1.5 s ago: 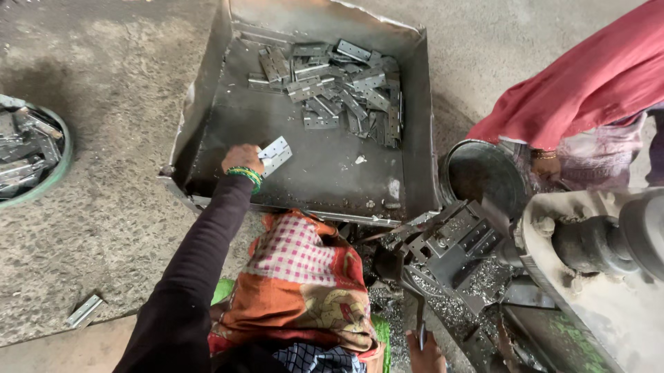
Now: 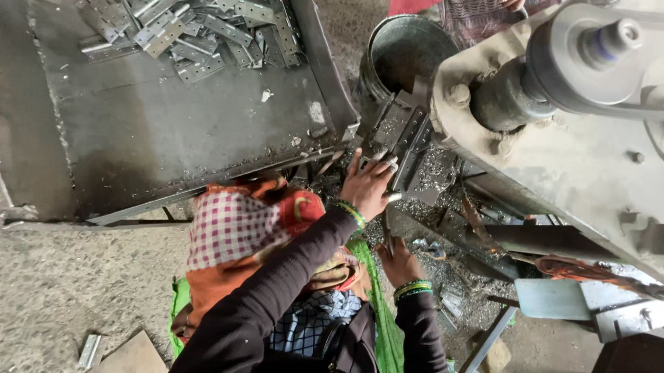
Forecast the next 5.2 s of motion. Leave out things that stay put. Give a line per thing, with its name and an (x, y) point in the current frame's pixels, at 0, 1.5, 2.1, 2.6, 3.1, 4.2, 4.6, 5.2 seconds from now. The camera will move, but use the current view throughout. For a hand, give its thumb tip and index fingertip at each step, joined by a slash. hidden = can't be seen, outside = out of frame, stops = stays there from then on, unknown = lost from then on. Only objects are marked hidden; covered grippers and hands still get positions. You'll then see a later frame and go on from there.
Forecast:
bent metal lever handle: (386, 226) (372, 233) (371, 230) (374, 222) (381, 223) (381, 221) (382, 219) (381, 228)
steel butt hinge: (407, 140) (405, 133) (403, 127) (399, 126) (400, 130) (403, 114) (377, 176) (396, 172)
left hand: (386, 198)/(388, 168) (385, 184)/(392, 156) (386, 172)/(395, 147) (391, 167)/(399, 140) (391, 169)/(398, 141) (402, 151)/(412, 120) (374, 194)/(380, 181) (398, 195)/(404, 171)
right hand: (382, 247)/(390, 249) (367, 251)/(383, 244) (366, 248)/(378, 245) (371, 247)/(375, 246) (381, 243)/(387, 247) (377, 244)/(383, 246) (375, 238)/(390, 233) (375, 238)/(386, 236)

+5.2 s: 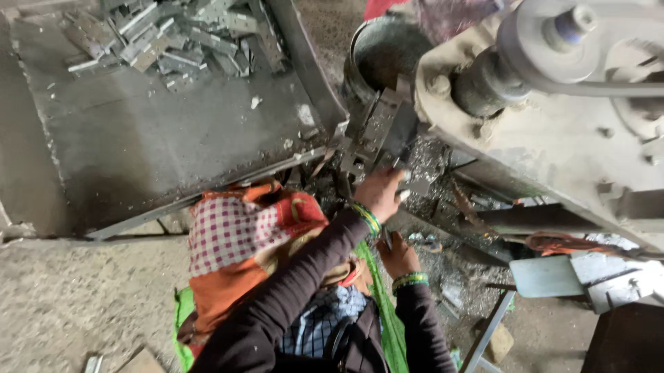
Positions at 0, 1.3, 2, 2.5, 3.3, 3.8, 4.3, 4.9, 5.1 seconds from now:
bent metal lever handle: (384, 230) (377, 233) (378, 230) (368, 231) (382, 231) (383, 239) (369, 233) (367, 226) (367, 227)
steel butt hinge: (394, 172) (394, 145) (394, 131) hidden hidden hidden hidden hidden hidden
left hand: (398, 194)/(402, 171) (385, 176)/(391, 152) (388, 157)/(395, 138) (383, 168)/(388, 148) (320, 169)/(326, 158) (276, 65)/(273, 42) (277, 57)/(270, 38) (259, 92)/(245, 77) (252, 113)/(236, 100)
right hand: (379, 240)/(389, 238) (370, 251)/(379, 246) (375, 250)/(382, 250) (362, 252)/(375, 248) (379, 249)/(393, 240) (382, 260)/(393, 255) (368, 259)/(379, 255) (364, 252)/(375, 251) (364, 250)/(375, 247)

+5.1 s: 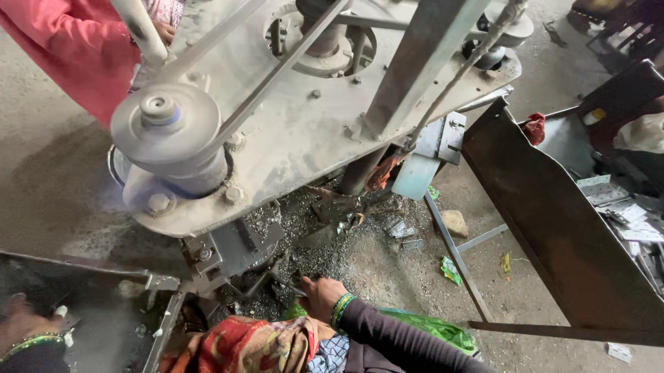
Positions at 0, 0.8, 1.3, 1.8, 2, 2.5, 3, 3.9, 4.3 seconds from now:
bent metal lever handle: (283, 282) (284, 280) (287, 276) (287, 274) (287, 275) (287, 274) (285, 272) (293, 271) (296, 268)
steel butt hinge: hidden (80, 363) (78, 349) (61, 365) (59, 366) (60, 368) (117, 337) (226, 232) (233, 238)
left hand: (84, 325)/(55, 334) (87, 359)/outside (86, 372)/outside (87, 372)/outside outside outside (117, 340)/(98, 336) (254, 244)/(226, 231) (249, 252)/(229, 240)
right hand: (299, 300)/(305, 286) (303, 294)/(307, 285) (308, 292)/(307, 279) (307, 291)/(309, 280) (306, 291)/(308, 279) (305, 289)/(310, 281) (302, 290)/(307, 275) (310, 286)/(315, 275) (315, 283)/(315, 277)

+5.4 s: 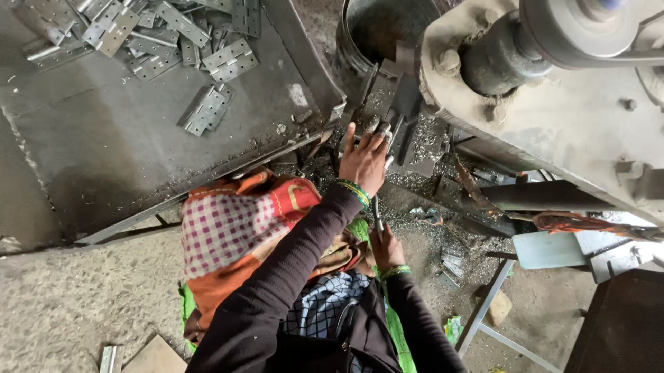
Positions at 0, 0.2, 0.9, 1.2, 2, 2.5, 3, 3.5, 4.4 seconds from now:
bent metal lever handle: (377, 212) (385, 203) (382, 205) (377, 208) (385, 199) (382, 203) (377, 210) (377, 210) (381, 198)
steel butt hinge: (386, 135) (390, 122) (393, 124) (391, 121) (392, 102) (392, 100) (392, 101) (393, 94) (392, 85)
left hand: (382, 156)/(384, 135) (385, 153)/(388, 129) (386, 152)/(391, 129) (384, 148)/(390, 126) (388, 135)/(395, 114) (388, 139)/(394, 117) (389, 135)/(395, 114) (395, 125)/(401, 105) (390, 127)/(399, 102)
right hand: (371, 232)/(375, 226) (385, 223)/(391, 222) (380, 228)/(384, 224) (375, 228)/(379, 219) (386, 218)/(395, 220) (383, 225)/(389, 222) (372, 231)/(378, 225) (372, 234)/(378, 226) (383, 226)/(385, 217)

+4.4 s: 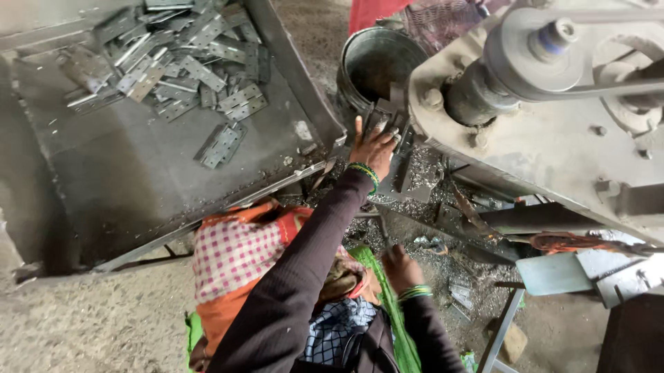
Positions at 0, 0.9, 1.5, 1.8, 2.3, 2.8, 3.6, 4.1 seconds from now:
bent metal lever handle: (383, 228) (386, 233) (386, 230) (378, 243) stops
steel butt hinge: (387, 122) (391, 163) (385, 169) (383, 170) (387, 166) stops
left hand: (387, 160)/(395, 137) (393, 183)/(391, 160) (387, 196)/(379, 171) (386, 198)/(383, 168) (386, 190)/(386, 166) (383, 190)/(383, 176) (383, 187)/(382, 175) (381, 188)/(381, 181)
right hand: (386, 255)/(387, 246) (382, 247)/(392, 244) (383, 252)/(394, 253) (370, 257)/(379, 254) (378, 262)/(384, 260) (382, 258)/(389, 261) (379, 257)/(386, 256) (377, 261)/(383, 256)

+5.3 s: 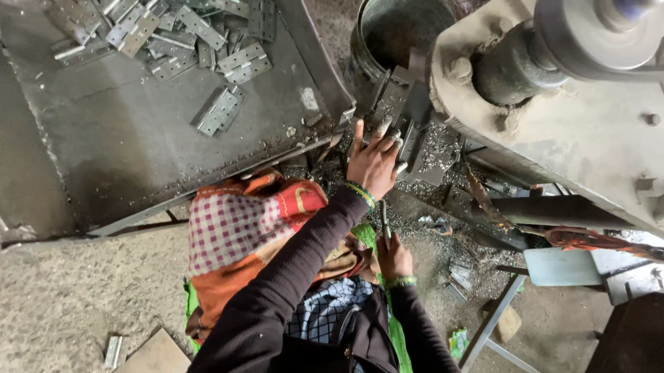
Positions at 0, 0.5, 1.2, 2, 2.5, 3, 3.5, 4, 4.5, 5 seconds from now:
bent metal lever handle: (384, 219) (390, 217) (384, 222) (387, 220) (384, 220) (382, 219) (385, 214) (393, 208) (395, 203) (396, 202)
steel butt hinge: (399, 139) (398, 144) (398, 140) (403, 125) (404, 125) (408, 111) (410, 101) (411, 107) (305, 134) hidden
left hand: (392, 169)/(393, 145) (392, 169)/(391, 148) (391, 166)/(390, 153) (393, 153)/(397, 140) (391, 152)/(394, 145) (398, 141)/(401, 132) (402, 129)/(405, 124) (402, 149)/(406, 128) (305, 148)/(311, 135) (222, 123)/(214, 112)
right hand: (383, 237)/(391, 238) (386, 232)/(395, 235) (381, 237)/(392, 234) (382, 234)/(390, 234) (377, 239)/(385, 238) (381, 237)/(387, 233) (384, 236)/(391, 236) (390, 227)/(400, 229) (393, 223)/(404, 221) (394, 225)/(402, 221)

